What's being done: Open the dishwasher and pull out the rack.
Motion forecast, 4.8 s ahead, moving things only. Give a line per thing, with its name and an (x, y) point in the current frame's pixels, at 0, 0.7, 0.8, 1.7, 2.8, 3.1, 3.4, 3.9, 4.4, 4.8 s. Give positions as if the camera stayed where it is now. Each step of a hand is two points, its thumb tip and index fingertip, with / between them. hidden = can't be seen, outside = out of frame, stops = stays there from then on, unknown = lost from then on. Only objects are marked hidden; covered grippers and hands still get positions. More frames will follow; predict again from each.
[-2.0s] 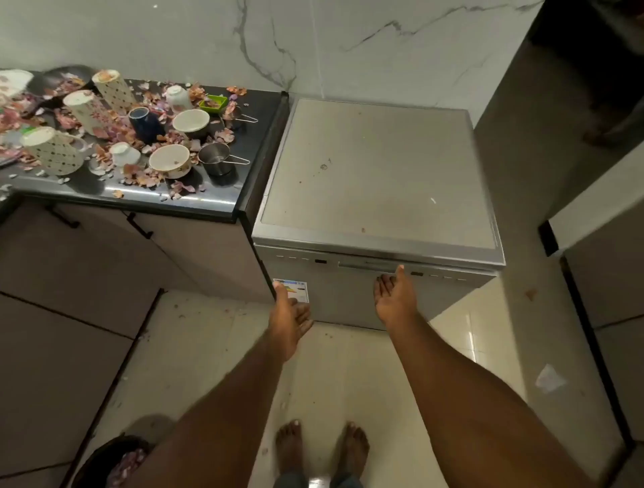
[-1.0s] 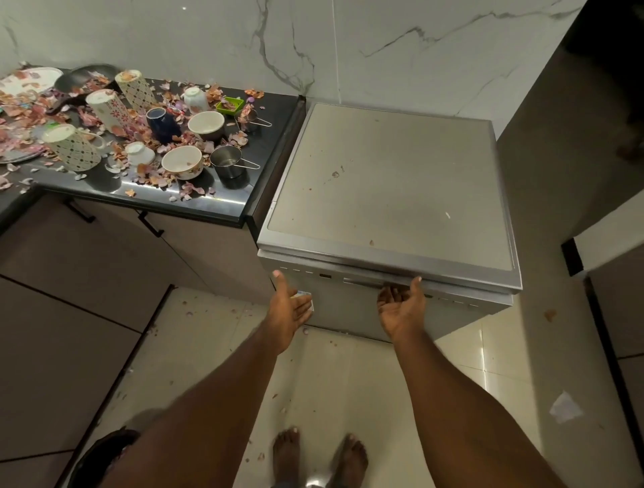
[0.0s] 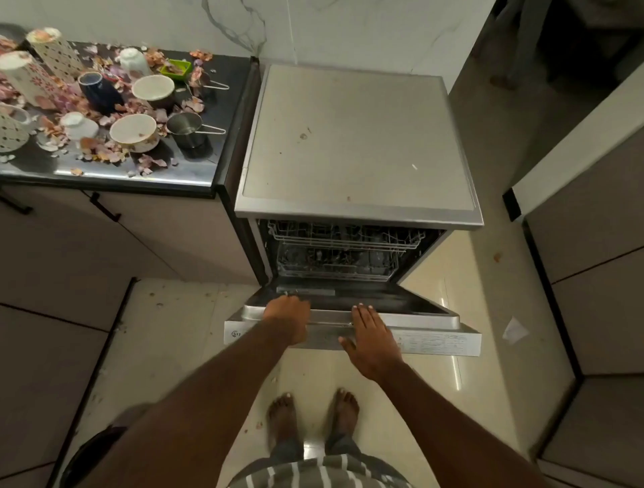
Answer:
silver dishwasher door: (348, 310) (338, 351) (336, 354) (331, 356) (334, 361) stops
left hand: (301, 324)/(302, 309) (295, 418)/(292, 411) (296, 422)/(292, 416) (293, 466)/(295, 443) (286, 451)/(292, 425) (294, 419)/(299, 384) (298, 365)/(309, 333) (313, 271)/(317, 240) (336, 285)/(338, 262) (337, 278)/(336, 257)
right hand: (341, 333)/(356, 304) (340, 413)/(345, 411) (344, 416)/(349, 422) (339, 454)/(338, 447) (340, 460)/(341, 431) (348, 340)/(351, 312) (354, 242)/(368, 202) (363, 231)/(367, 179) stops

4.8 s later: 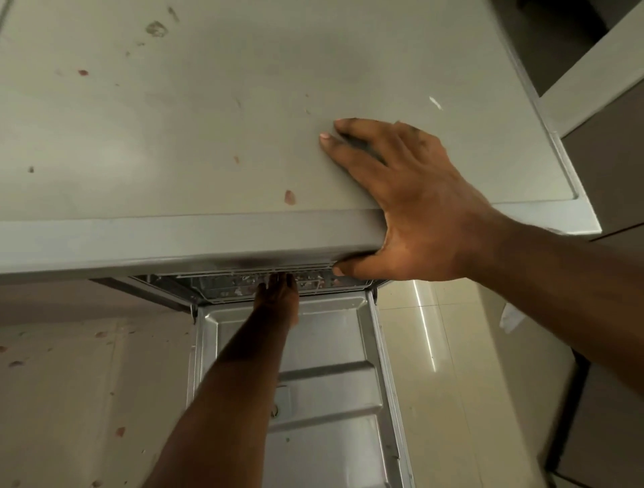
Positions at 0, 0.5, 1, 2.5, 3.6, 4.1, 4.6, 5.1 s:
lower wire rack with cutlery basket: (282, 283) (280, 284) (288, 303) (297, 397) stops
upper wire rack with spray arm: (262, 272) (262, 272) (262, 272) (275, 263) (295, 326) (299, 357) (300, 419) (306, 442)
left hand: (291, 310)/(286, 272) (291, 317)/(290, 279) (291, 375)/(290, 356) (340, 296)/(348, 246) (303, 461)/(301, 443) outside outside outside
right hand: (339, 266)/(338, 135) (340, 265)/(340, 136) (336, 268)/(337, 137) (337, 265)/(335, 137) (336, 270)/(335, 138) (335, 268)/(334, 138) (335, 265)/(337, 138) (331, 281)/(330, 133)

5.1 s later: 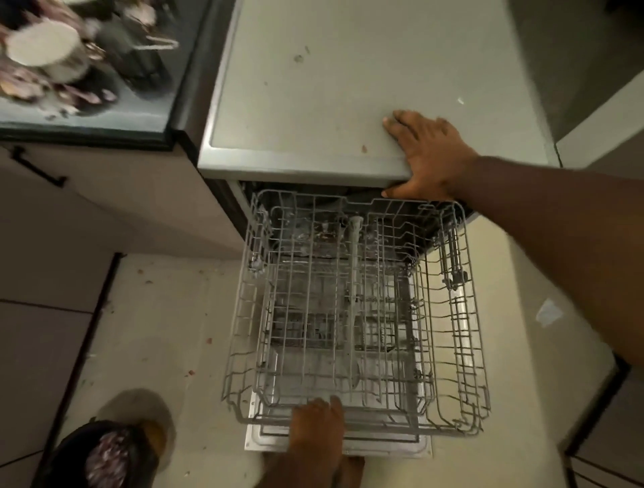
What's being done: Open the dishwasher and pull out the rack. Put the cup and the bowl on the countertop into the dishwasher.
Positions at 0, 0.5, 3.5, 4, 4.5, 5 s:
larger steel measuring cup: (129, 50) (129, 50) (126, 46) (127, 47) (130, 50) (191, 46)
left hand: (329, 431)/(329, 388) (295, 441)/(298, 385) outside/(176, 4) outside outside outside
right hand: (381, 196)/(390, 117) (382, 412)/(408, 349) (163, 54)/(155, 54) (149, 53)/(143, 51) (148, 44)/(138, 54) (193, 73)/(177, 75)

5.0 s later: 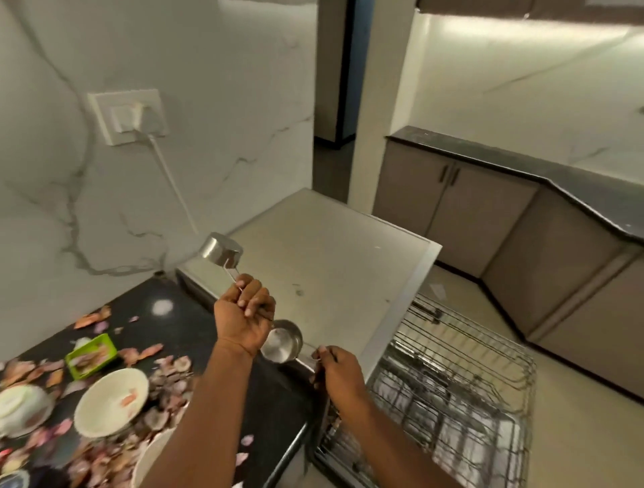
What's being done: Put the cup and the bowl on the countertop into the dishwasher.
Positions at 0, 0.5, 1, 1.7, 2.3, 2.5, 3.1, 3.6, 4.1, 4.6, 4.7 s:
larger steel measuring cup: (281, 342) (424, 314) (483, 355) stops
smaller steel measuring cup: (221, 251) (409, 282) (445, 335) (438, 349) (436, 350) (440, 347) (447, 338) (443, 338) stops
left hand: (251, 285)/(244, 287) (398, 301)/(408, 310) (447, 344)/(457, 355) (438, 352)/(445, 366) (439, 355)/(448, 365) (446, 352)/(455, 357) (449, 351)/(452, 356) (418, 369)/(426, 379) (420, 373)/(425, 386) (428, 353)/(433, 367) (421, 347)/(428, 362)
right hand: (324, 349)/(311, 362) (459, 347)/(444, 344) (506, 376)/(497, 366) (498, 362)/(493, 358) (510, 372)/(495, 381) (484, 369)/(473, 372) (456, 350)/(451, 348) (446, 338)/(442, 340) (448, 345)/(443, 347) (453, 354)/(448, 355) (446, 349)/(441, 347)

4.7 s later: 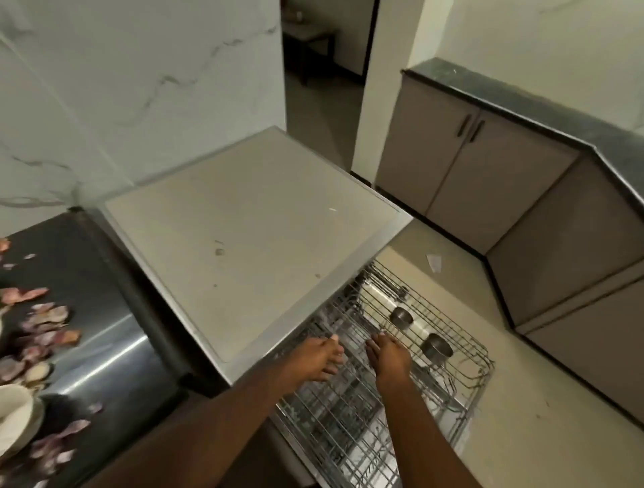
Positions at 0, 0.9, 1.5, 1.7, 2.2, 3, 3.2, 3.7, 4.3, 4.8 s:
white floral bowl: hidden outside outside outside (120, 326) (349, 363) (367, 356) (413, 362) (423, 361) (425, 372)
left hand: (336, 337)/(343, 354) outside/(4, 364) outside outside (89, 371)/(99, 360) (335, 368)/(356, 361) (349, 363)/(373, 350) (353, 363)/(361, 359) (352, 370)/(357, 369) (318, 356)/(328, 348)
right hand: (378, 340)/(377, 336) (78, 336)/(64, 326) (61, 338)/(44, 334) (76, 332)/(61, 326) (144, 299)/(135, 316) (350, 376)/(347, 368) (367, 375)/(361, 367) (415, 367)/(416, 366) (411, 367)/(417, 355) (375, 352)/(386, 333)

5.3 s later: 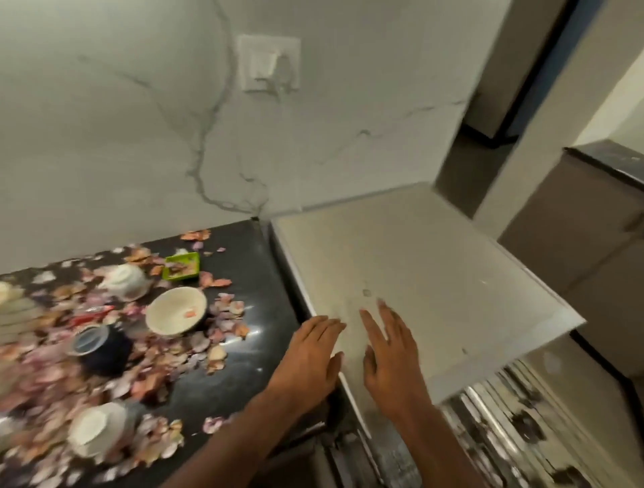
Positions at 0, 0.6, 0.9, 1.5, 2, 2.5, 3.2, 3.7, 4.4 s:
dark bowl with white interior: (176, 312) (177, 307) (165, 287) (173, 297) (364, 317) (526, 426) (526, 440) (519, 439) (534, 441)
left hand: (340, 352)/(344, 321) (189, 336)/(190, 307) (172, 297)/(181, 303) (147, 316)/(163, 299) (335, 304)/(358, 309) (465, 407)/(481, 406) (512, 464)/(514, 461) (506, 458)/(506, 449) (488, 450)/(491, 443)
right hand: (371, 353)/(366, 308) (284, 330)/(280, 292) (295, 327)/(295, 293) (302, 330)/(302, 296) (398, 315)/(378, 314) (520, 459)/(514, 441) (526, 463)/(518, 453) (514, 461)/(515, 446) (516, 459)/(516, 431)

